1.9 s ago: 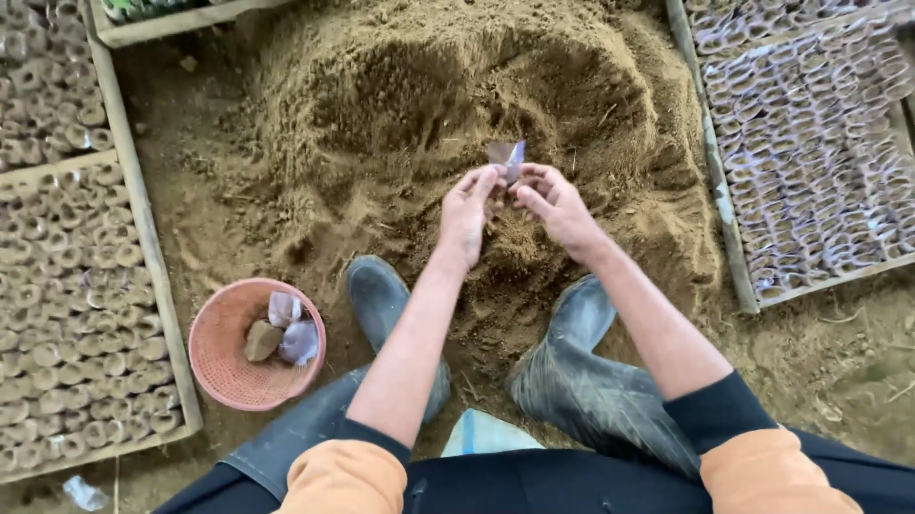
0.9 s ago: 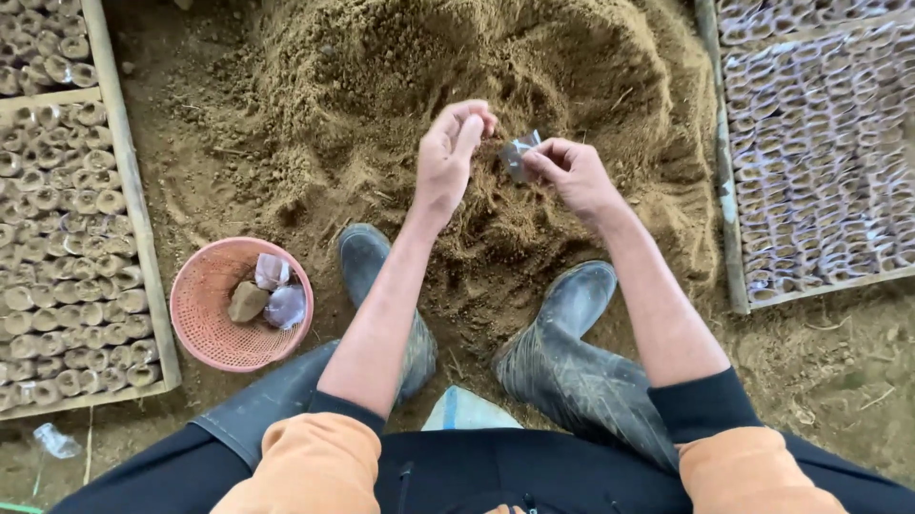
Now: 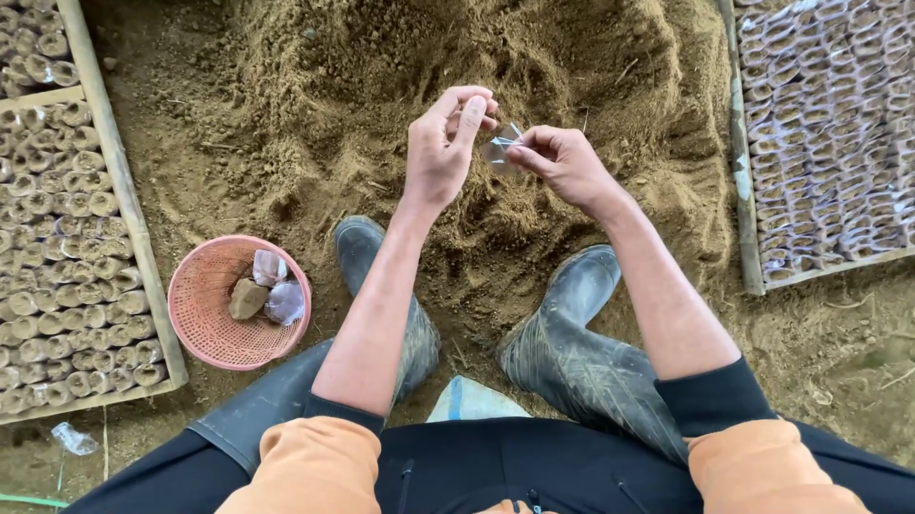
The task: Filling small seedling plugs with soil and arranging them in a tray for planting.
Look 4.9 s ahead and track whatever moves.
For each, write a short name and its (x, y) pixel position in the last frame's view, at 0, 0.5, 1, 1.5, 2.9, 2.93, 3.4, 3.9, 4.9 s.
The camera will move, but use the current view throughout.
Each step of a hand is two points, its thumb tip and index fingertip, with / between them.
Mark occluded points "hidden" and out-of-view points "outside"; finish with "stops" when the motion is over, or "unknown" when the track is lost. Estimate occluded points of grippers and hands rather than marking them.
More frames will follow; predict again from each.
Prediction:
small clear plastic seedling bag: (505, 146) (497, 159) (503, 155) (501, 136) (501, 140) (501, 141) (496, 147) (492, 142) (485, 137)
left hand: (483, 107)/(493, 102) (492, 120)/(499, 105) (497, 143)/(490, 96) (463, 106)/(460, 83) (456, 103)/(470, 90) (461, 105)/(474, 93) (489, 139)/(461, 97) (490, 141)/(459, 94) (464, 131)/(449, 95)
right hand: (513, 155)/(510, 160) (507, 168)/(506, 170) (501, 171)/(508, 169) (516, 143)/(513, 145) (516, 138)/(514, 144) (515, 139)/(513, 146) (505, 150)/(508, 150) (497, 158)/(504, 157) (496, 154)/(496, 128)

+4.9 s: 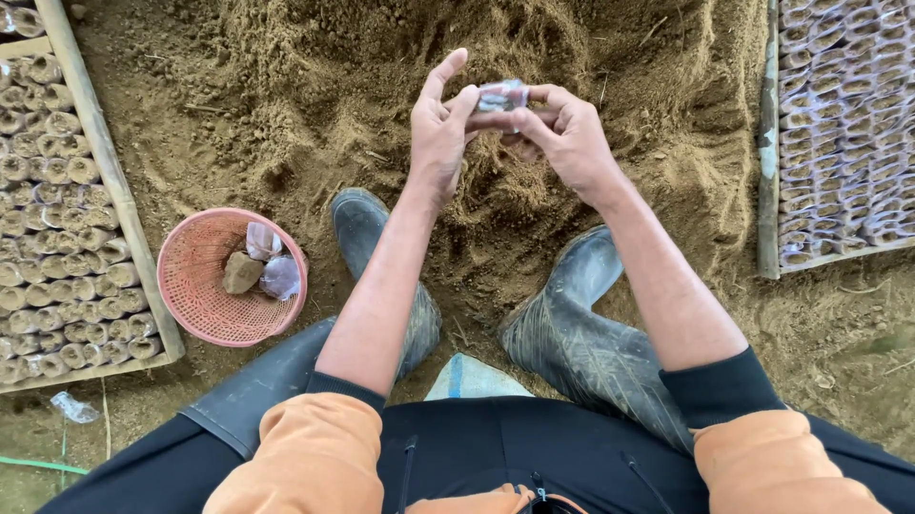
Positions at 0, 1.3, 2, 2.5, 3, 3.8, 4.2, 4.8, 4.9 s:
small clear plastic seedling bag: (500, 103) (478, 113) (489, 146) (495, 165) hidden hidden (464, 182) (470, 178) (471, 177)
left hand: (477, 95)/(461, 53) (472, 123)/(490, 90) (497, 188)/(516, 175) (488, 182)/(497, 191) (434, 184)/(445, 200) (484, 201)/(491, 196) (463, 203)/(467, 198) (481, 191)/(488, 179) (481, 186)/(488, 177)
right hand: (512, 122)/(512, 93) (531, 180)/(527, 166) (524, 184)/(499, 153) (548, 168)/(508, 115) (508, 193)/(510, 160) (521, 215)/(474, 170) (503, 212)/(509, 136) (506, 207)/(470, 161) (510, 209)/(468, 153)

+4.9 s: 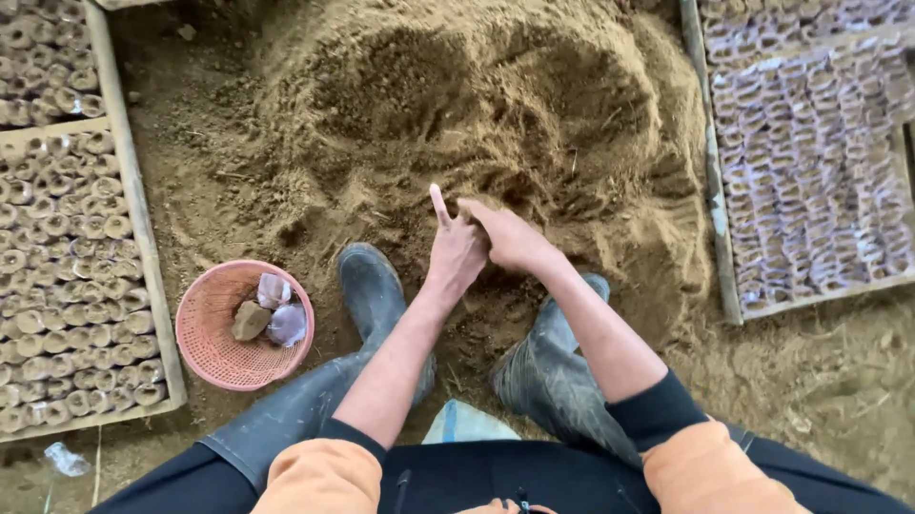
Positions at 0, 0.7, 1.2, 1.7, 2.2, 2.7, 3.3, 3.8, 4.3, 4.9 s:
small clear plastic seedling bag: (465, 225) (470, 221) (475, 220) (479, 218) (479, 217) (479, 215) (483, 213) (482, 210) (494, 212) (489, 222)
left hand: (474, 233)/(480, 226) (464, 244)/(470, 240) (478, 228)/(479, 223) (475, 236)/(477, 236) (482, 236)/(480, 230) (476, 238)/(479, 233) (479, 229)/(486, 234) (476, 229)/(488, 222) (484, 211)/(469, 207) (520, 247)/(522, 209)
right hand: (499, 253)/(462, 204) (517, 238)/(500, 215) (509, 246)/(458, 188) (524, 237)/(507, 214) (505, 249)/(470, 203) (515, 225)/(500, 207) (515, 214)/(487, 176) (498, 214)/(482, 205) (511, 207)/(498, 211) (517, 224)/(504, 226)

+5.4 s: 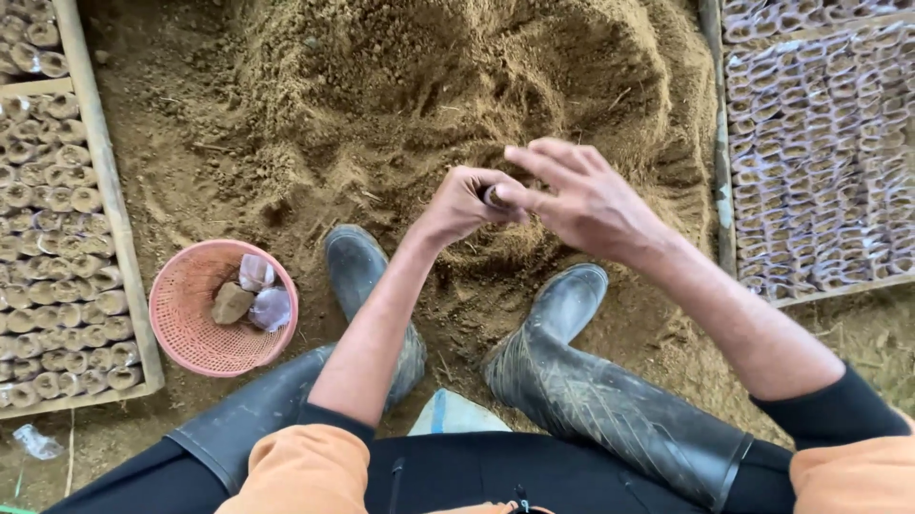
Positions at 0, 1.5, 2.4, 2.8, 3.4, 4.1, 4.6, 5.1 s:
small clear plastic seedling bag: (495, 197) (498, 201) (495, 193) (492, 192) (495, 214) (499, 218) (509, 184) (514, 173)
left hand: (525, 219)/(526, 195) (523, 225)/(521, 207) (511, 209)/(512, 190) (518, 208)/(521, 178) (510, 240)/(521, 207) (514, 238)/(524, 211) (487, 204)/(495, 189) (507, 186)/(513, 182)
right hand: (535, 199)/(497, 182) (540, 199)/(504, 194) (513, 198)/(520, 204) (544, 159)/(533, 162) (519, 216)/(489, 205) (527, 219)/(505, 213) (534, 196)/(520, 187) (537, 186)/(527, 178)

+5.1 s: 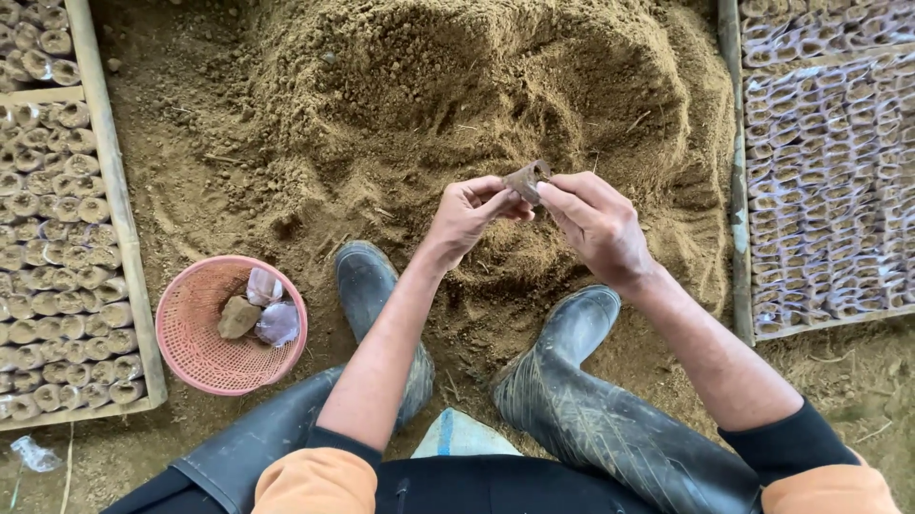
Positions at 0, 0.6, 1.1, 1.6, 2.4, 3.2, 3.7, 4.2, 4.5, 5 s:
small clear plastic seedling bag: (526, 181) (522, 184) (499, 222) (504, 225) stops
left hand: (517, 194)/(524, 190) (528, 228)/(520, 171) (525, 242)/(536, 223) (532, 243)/(544, 226) (525, 241)/(538, 229) (514, 252)/(533, 230) (515, 246)/(530, 230) stops
right hand: (550, 197)/(541, 188) (549, 196)/(538, 189) (520, 234)/(511, 225) (521, 254)/(503, 220) (520, 251)/(496, 227) (517, 248)/(496, 228) stops

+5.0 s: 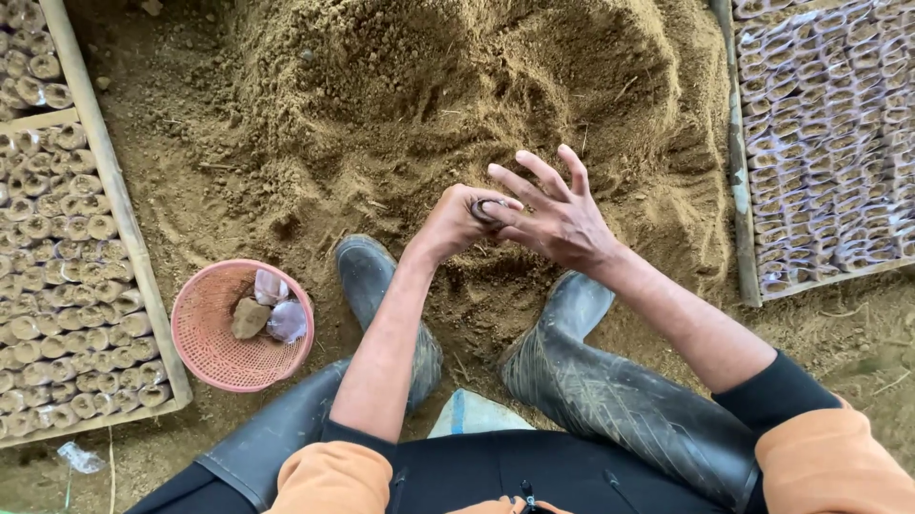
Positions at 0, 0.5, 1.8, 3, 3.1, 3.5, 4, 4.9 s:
small clear plastic seedling bag: (485, 210) (483, 210) (429, 196) (449, 202) (451, 201) (450, 205) (453, 213) (464, 214)
left hand: (507, 224)/(519, 205) (506, 224)/(517, 203) (461, 208)/(459, 190) (482, 222)/(483, 194) (485, 222)/(484, 195) (484, 226)/(484, 206) (481, 235)/(489, 212) (485, 234)/(491, 209)
right hand: (501, 229)/(480, 200) (500, 224)/(480, 198) (499, 165)/(489, 168) (465, 199)/(438, 183) (467, 195)/(440, 180) (491, 162)/(464, 138) (510, 209)/(438, 203) (521, 202)/(445, 199)

